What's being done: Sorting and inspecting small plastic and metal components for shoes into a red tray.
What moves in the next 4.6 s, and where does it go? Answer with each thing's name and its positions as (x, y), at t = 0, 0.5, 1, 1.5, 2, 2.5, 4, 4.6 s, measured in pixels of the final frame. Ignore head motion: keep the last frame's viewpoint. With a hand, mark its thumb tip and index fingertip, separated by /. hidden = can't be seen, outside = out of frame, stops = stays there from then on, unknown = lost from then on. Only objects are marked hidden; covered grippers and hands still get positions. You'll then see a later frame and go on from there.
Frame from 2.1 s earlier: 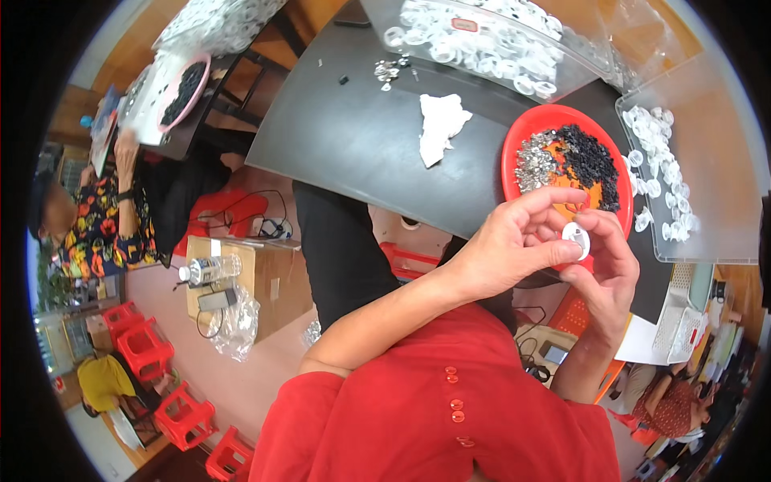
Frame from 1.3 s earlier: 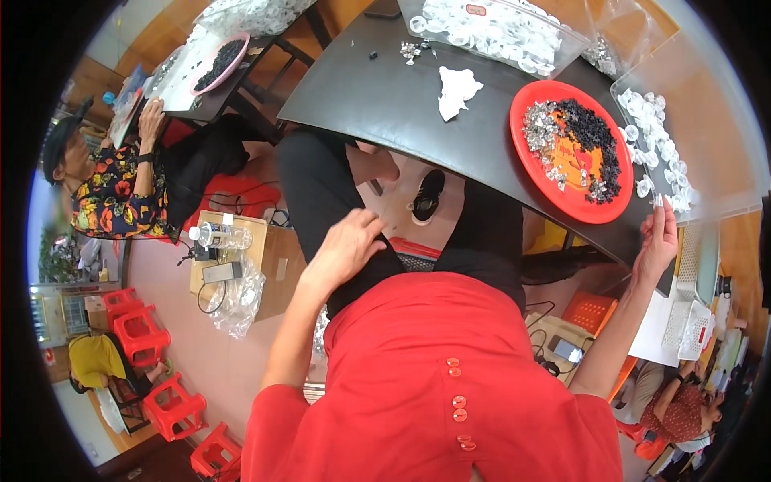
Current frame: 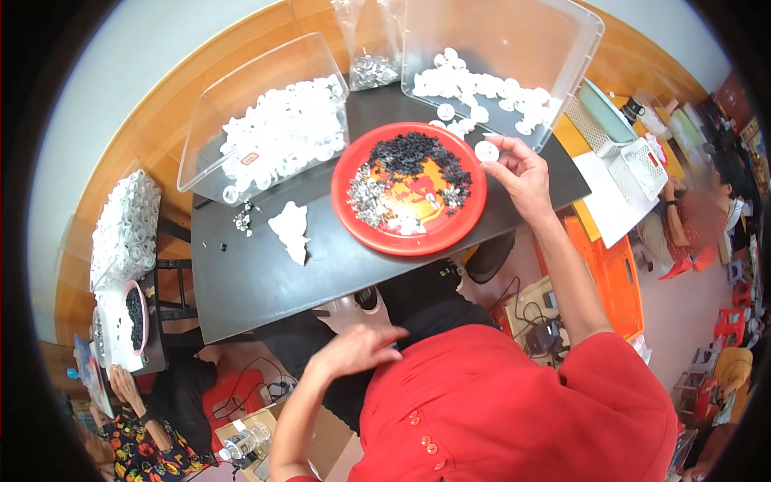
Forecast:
white round plastic shoe part: (487, 152) (372, 125) (380, 124) (373, 140) (375, 142) (372, 140) (363, 151) (373, 158)
small black plastic insert: hidden hidden hidden hidden hidden hidden (385, 168) (380, 145)
left hand: (400, 356)/(403, 335) (364, 135)/(365, 119) (373, 131)/(377, 113) (369, 138)/(370, 126) (369, 144)/(371, 131) (363, 144)/(370, 127) (359, 147)/(369, 137) (371, 151)/(379, 147)
right hand: (483, 163)/(486, 142) (379, 138)/(372, 112) (384, 139)/(381, 112) (377, 157)/(373, 123) (381, 157)/(374, 125) (379, 156)/(373, 122) (403, 171)/(404, 167) (391, 147)/(389, 136)

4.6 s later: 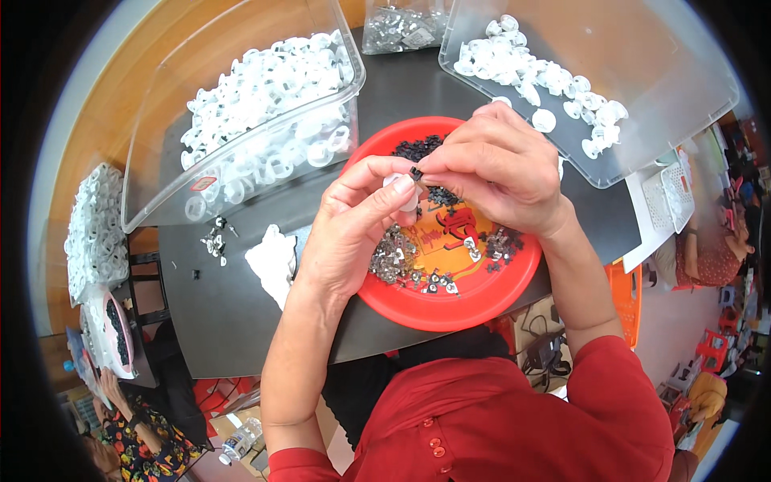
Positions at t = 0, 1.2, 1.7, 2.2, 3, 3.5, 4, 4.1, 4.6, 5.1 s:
white round plastic shoe part: (401, 192) hidden (405, 162) (407, 164) (406, 162) (408, 164) (445, 156) (454, 156) hidden hidden
left hand: (401, 183)/(412, 171) (405, 184)/(409, 197) (407, 176)/(404, 133) (403, 177)/(399, 143) (405, 182)/(404, 146) (408, 183)/(410, 153) (414, 171)/(392, 127) (412, 166)/(403, 131) (418, 156)/(404, 125) (414, 159)/(402, 128)
right hand: (432, 177)/(434, 163) (432, 183)/(434, 170) (431, 179)/(440, 163) (431, 176)/(437, 164) (428, 182)/(438, 171) (425, 179)/(433, 168) (458, 158)/(462, 153) (467, 153)/(467, 149) (604, 139)/(600, 91) unknown

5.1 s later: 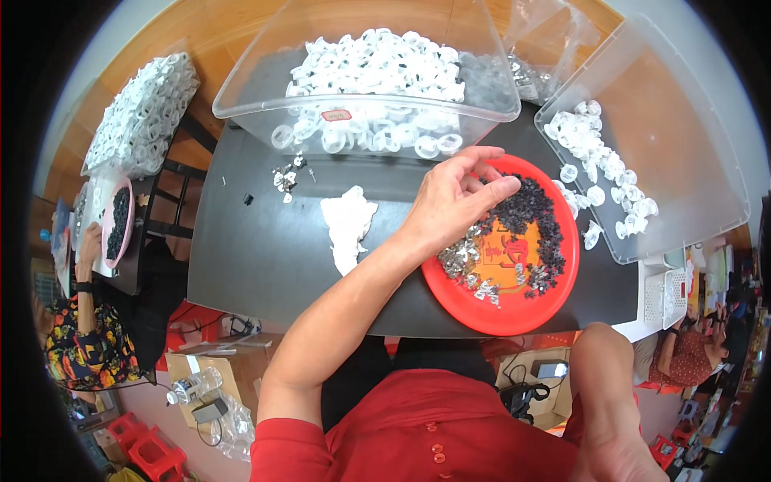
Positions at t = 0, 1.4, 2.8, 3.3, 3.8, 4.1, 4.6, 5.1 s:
white round plastic shoe part: hidden hidden (492, 177) (499, 213) (486, 202) (483, 197) (500, 183) (499, 186)
small silver metal clip: hidden hidden hidden (514, 197) (509, 198) (505, 194) (508, 184) (500, 188)
left hand: (508, 185)/(499, 157) (501, 178)/(493, 156) (497, 168)/(498, 156) (510, 200)/(510, 200) (505, 194)/(502, 194) (499, 188)/(497, 189) (495, 178)/(504, 164) (495, 180)/(504, 169)

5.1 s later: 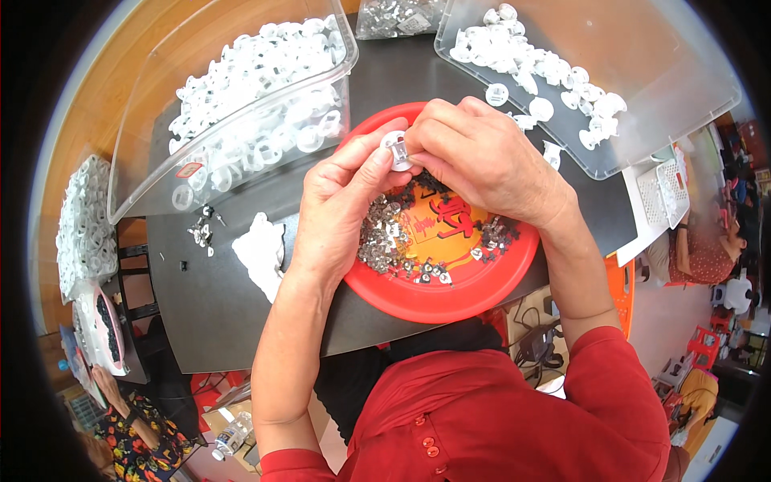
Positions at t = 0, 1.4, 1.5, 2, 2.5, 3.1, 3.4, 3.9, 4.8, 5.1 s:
white round plastic shoe part: (396, 151) (388, 145) (387, 145) (379, 154) (385, 160) (374, 158) (370, 157) (386, 173) (381, 167) (376, 162)
small silver metal clip: (399, 152) (390, 145) (389, 145) (381, 155) hidden hidden hidden hidden hidden hidden
small black plastic insert: hidden hidden hidden hidden hidden (414, 155) (413, 146) (397, 153) stops
left hand: (385, 146)/(401, 125) (381, 146)/(389, 114) (380, 147)/(389, 114) (371, 153)/(388, 122) (398, 162)/(402, 141) (403, 163)/(404, 150) (387, 150)/(391, 146) (383, 152)/(391, 152) (392, 158)/(396, 152) (388, 156)/(393, 150)
right hand: (420, 162)/(425, 150) (409, 143)/(408, 150) (409, 144)/(409, 150) (472, 160)/(473, 153) (451, 166)/(460, 158) (427, 160)/(421, 167) (423, 147)/(416, 150) (419, 159)/(425, 150) (419, 151)/(425, 140) (428, 142)/(432, 134)

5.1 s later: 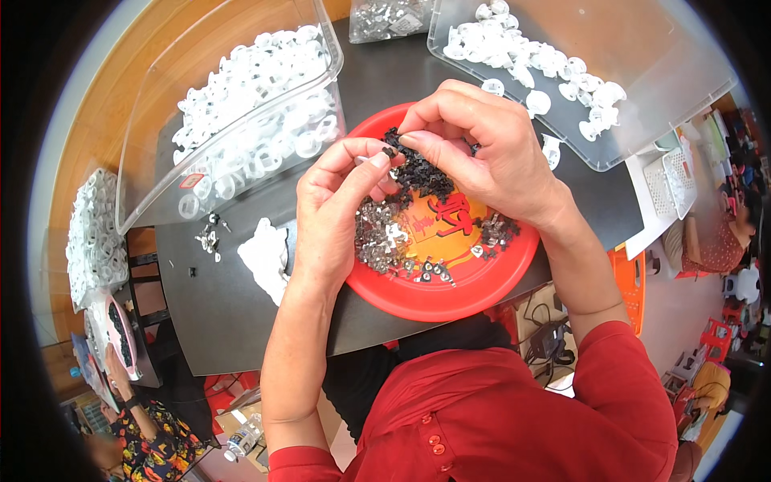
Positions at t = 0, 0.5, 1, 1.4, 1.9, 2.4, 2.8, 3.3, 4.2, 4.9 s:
white round plastic shoe part: (371, 165) (373, 172) (386, 182) (378, 179) (390, 184) (380, 180) (384, 188) (387, 148) (387, 150) (404, 112)
left hand: (382, 158)/(388, 151) (385, 163)/(389, 159) (380, 159)/(398, 166) (373, 150)/(387, 163) (384, 160)/(403, 169) (371, 153)/(393, 159) (378, 161)/(396, 169) (379, 158)/(385, 123) (385, 159)/(387, 128) (396, 153)/(370, 110)
right hand: (419, 142)/(423, 134) (411, 157)/(412, 148) (411, 150)/(408, 145) (414, 148)/(417, 139) (409, 153)/(410, 146) (410, 154)/(414, 148) (411, 162)/(421, 152) (416, 156)/(426, 145) (405, 165)/(412, 153) (419, 112)/(428, 108)

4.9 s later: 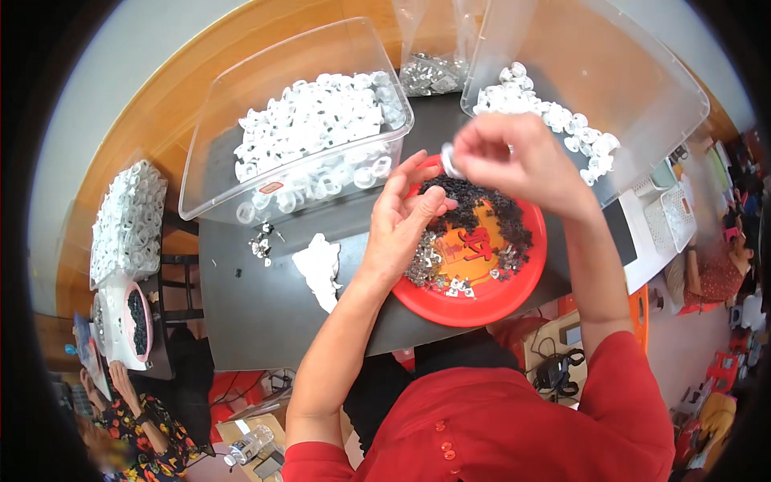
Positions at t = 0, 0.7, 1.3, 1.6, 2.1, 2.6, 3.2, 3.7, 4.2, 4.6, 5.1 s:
white round plastic shoe part: (513, 144) (513, 142) (436, 182) (429, 180) (419, 173) (421, 175) (444, 220) (425, 210) (418, 205) (430, 201) (434, 185)
small silver metal clip: hidden hidden hidden hidden hidden hidden (448, 192) (427, 188) (433, 182) (438, 173) (441, 183)
left hand: (441, 190)/(419, 155) (434, 182)/(431, 159) (442, 198)/(424, 157) (440, 195)/(425, 161) (415, 176)/(417, 157) (422, 175)/(422, 161) (447, 202)/(452, 202) (421, 193)/(421, 192) (426, 191)/(424, 190) (432, 192)/(434, 182) (428, 188)/(429, 165)
right hand: (463, 161)/(468, 159) (522, 139)/(523, 131) (449, 179)/(447, 176) (447, 178)/(440, 177) (472, 248)/(472, 242) (466, 270)/(470, 265) (454, 188)/(452, 185) (445, 194)/(444, 187) (445, 191)/(444, 184) (449, 186)/(452, 181) (454, 194)/(462, 186)

